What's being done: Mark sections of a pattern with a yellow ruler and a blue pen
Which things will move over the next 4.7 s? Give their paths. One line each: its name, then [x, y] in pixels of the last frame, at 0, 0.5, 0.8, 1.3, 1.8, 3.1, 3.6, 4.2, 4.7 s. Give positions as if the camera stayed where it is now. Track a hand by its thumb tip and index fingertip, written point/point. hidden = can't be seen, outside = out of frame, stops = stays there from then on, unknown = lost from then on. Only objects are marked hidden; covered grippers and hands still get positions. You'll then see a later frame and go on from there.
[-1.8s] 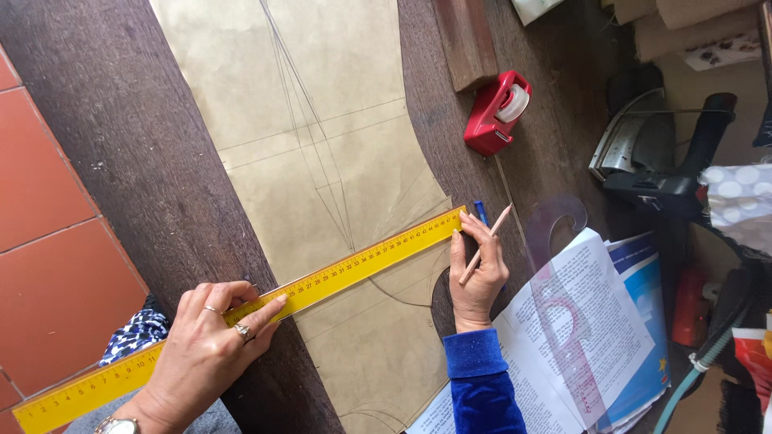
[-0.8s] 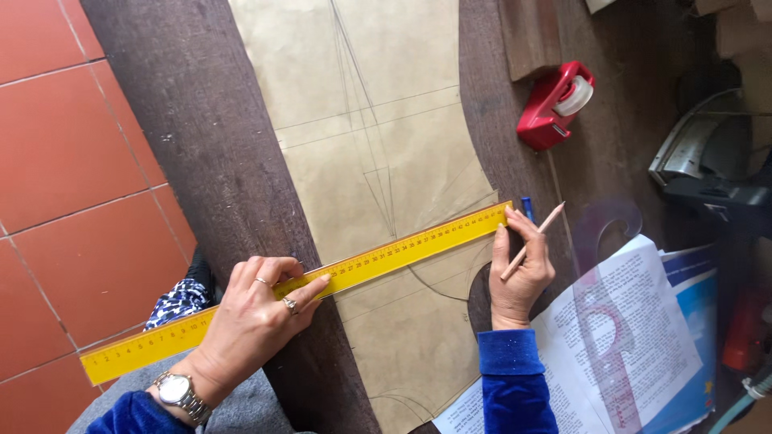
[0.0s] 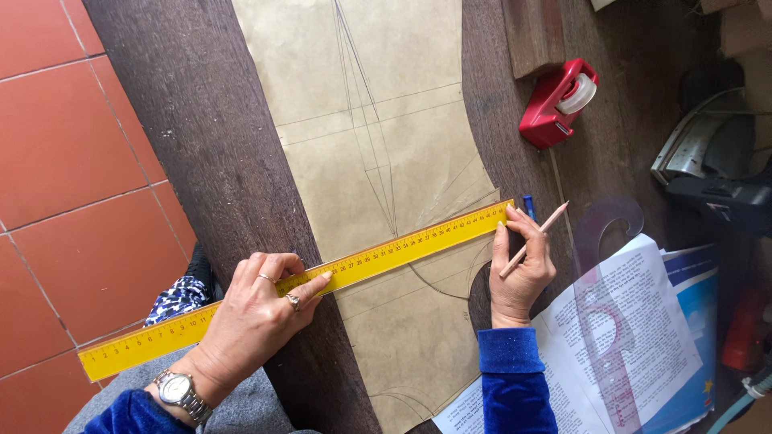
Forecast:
yellow ruler: [299, 286] [301, 286] [293, 290] [285, 290] [282, 290] [293, 288] [304, 285] [288, 297] [288, 296]
wooden pencil: [534, 240] [534, 239] [536, 237] [539, 236] [558, 189] [575, 219] stops
blue pen: [530, 210] [530, 210] [530, 210] [530, 210] [530, 210] [560, 221] [546, 223] stops
left hand: [310, 291]/[327, 277] [311, 290]/[329, 277] [337, 314]/[342, 298] [441, 275]/[448, 257] [439, 276]/[450, 252] [444, 278]/[447, 260] [360, 309]/[368, 301] [322, 297]/[348, 277] [321, 300]/[348, 277]
right hand: [504, 223]/[507, 224] [505, 223]/[508, 224] [507, 221]/[508, 222] [514, 221]/[512, 216] [563, 219]/[569, 221] [520, 217]/[533, 203] [498, 221]/[520, 212] stops

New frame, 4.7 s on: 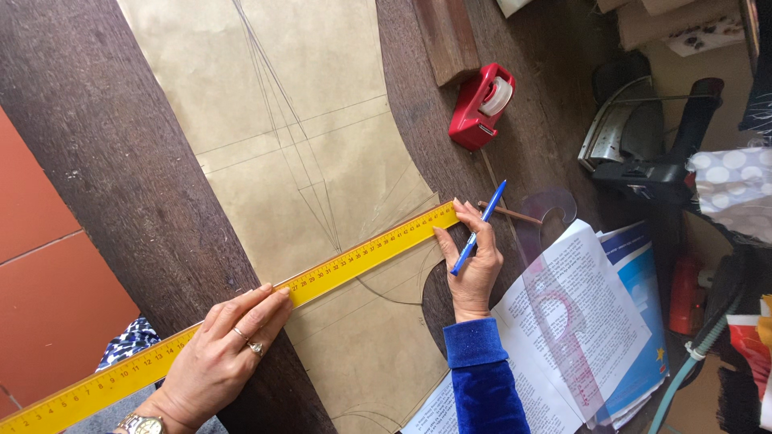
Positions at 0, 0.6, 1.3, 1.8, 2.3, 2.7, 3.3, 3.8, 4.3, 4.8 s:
yellow ruler: [227, 330] [232, 325] [235, 326] [240, 324] [233, 326] [240, 324] [194, 343] [219, 353] [306, 234] [297, 182]
blue pen: [479, 227] [478, 228] [479, 232] [390, 226] [417, 197] [477, 168] [529, 305] [421, 371] [412, 360] [400, 299]
left hand: [264, 329]/[290, 302] [268, 329]/[292, 304] [385, 297]/[384, 271] [382, 293]/[384, 261] [383, 291]/[388, 258] [378, 290]/[388, 259] [169, 399]/[144, 329] [86, 342]/[111, 316] [221, 203]/[170, 107] outside
right hand: [438, 228]/[456, 216] [439, 228]/[457, 218] [471, 224]/[472, 209] [375, 232]/[377, 232] [398, 207]/[401, 210] [451, 181]/[453, 185] [479, 291]/[477, 271] [349, 388]/[375, 340] [336, 347]/[373, 321] [328, 300]/[364, 278]

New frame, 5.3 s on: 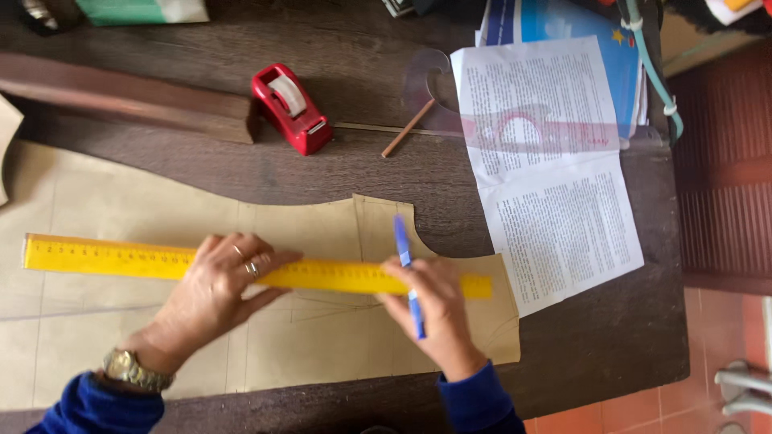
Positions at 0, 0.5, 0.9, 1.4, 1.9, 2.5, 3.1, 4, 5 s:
yellow ruler: [258, 270] [248, 207] [248, 207] [256, 202] [257, 197] stops
blue pen: [409, 276] [449, 224] [448, 223] [448, 222] [447, 222] [448, 221] [448, 221] [447, 221] [452, 196]
left hand: [290, 286]/[298, 251] [287, 230]/[291, 196] [285, 226]/[288, 196] [289, 223]/[289, 188] [311, 215]/[319, 195] [334, 213]/[346, 207] stops
right hand: [380, 294]/[387, 266] [416, 236]/[429, 210] [414, 234]/[429, 208] [419, 230]/[432, 210] [420, 229]/[432, 208] [419, 229]/[431, 207] [419, 229]/[431, 207] [419, 228]/[430, 207] [428, 197]/[429, 192]

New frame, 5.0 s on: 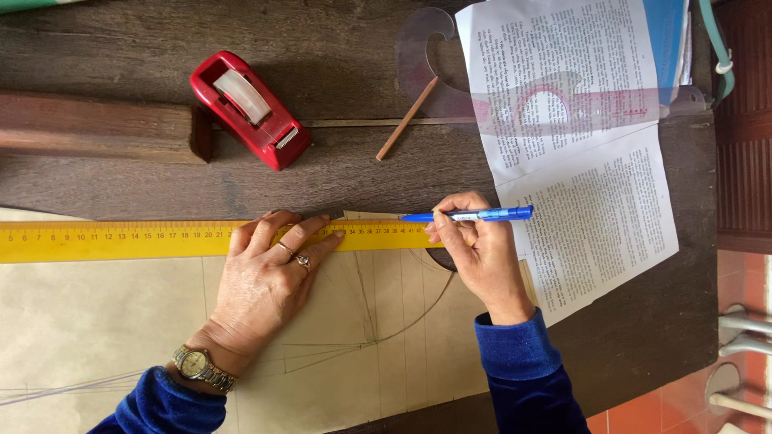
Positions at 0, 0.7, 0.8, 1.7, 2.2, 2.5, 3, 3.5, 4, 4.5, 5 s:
yellow ruler: [224, 237] [221, 238] [222, 237] [220, 238] [218, 238] [217, 257] [221, 261] [224, 275] [228, 276] [223, 273] [212, 273]
blue pen: [467, 216] [490, 212] [488, 214] [428, 207] [489, 204] [511, 260] [486, 298] [501, 306] [503, 306] [499, 308] [492, 311]
left hand: [321, 251]/[336, 239] [318, 252]/[335, 242] [318, 252]/[336, 241] [318, 251]/[336, 240] [320, 250]/[335, 239] [337, 270]/[336, 265] [348, 279]/[340, 255] [348, 284]/[317, 272] [349, 282]/[318, 271] [346, 280]/[317, 268] [350, 298]/[317, 266]
right hand: [437, 219]/[437, 210] [462, 210]/[459, 207] [460, 212]/[459, 210] [401, 210]/[398, 207] [458, 207]/[455, 208] [499, 252]/[486, 232] [447, 297]/[473, 274] [479, 300]/[485, 282] [490, 299]/[485, 282] [487, 299]/[482, 281] [474, 305]/[477, 288]

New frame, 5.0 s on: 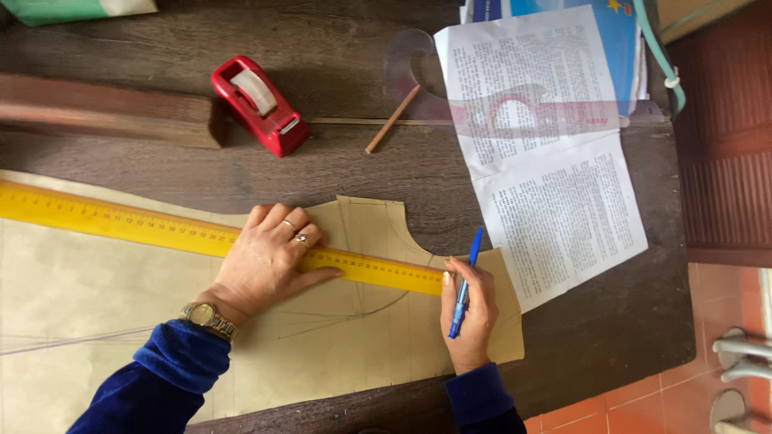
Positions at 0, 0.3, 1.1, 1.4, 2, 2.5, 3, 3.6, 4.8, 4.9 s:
yellow ruler: [222, 240] [216, 243] [194, 309] [190, 297] [186, 313] [195, 320] [243, 318] [264, 321] outside outside
blue pen: [466, 282] [429, 285] [387, 338] [380, 345] [377, 360] [380, 372] [362, 389] [360, 401] [33, 227] outside
left hand: [341, 271]/[312, 242] [333, 276]/[324, 244] [236, 302]/[218, 268] [184, 309]/[86, 264] [114, 303]/[72, 268] [117, 305]/[91, 271] [197, 303]/[188, 265] [220, 299]/[221, 264] outside outside
right hand: [450, 277]/[452, 262] [400, 288]/[410, 264] [355, 340]/[361, 324] [352, 346]/[355, 329] [354, 360]/[352, 346] [357, 374]/[354, 355] [327, 410]/[335, 373] [331, 409]/[333, 386] [9, 243]/outside outside

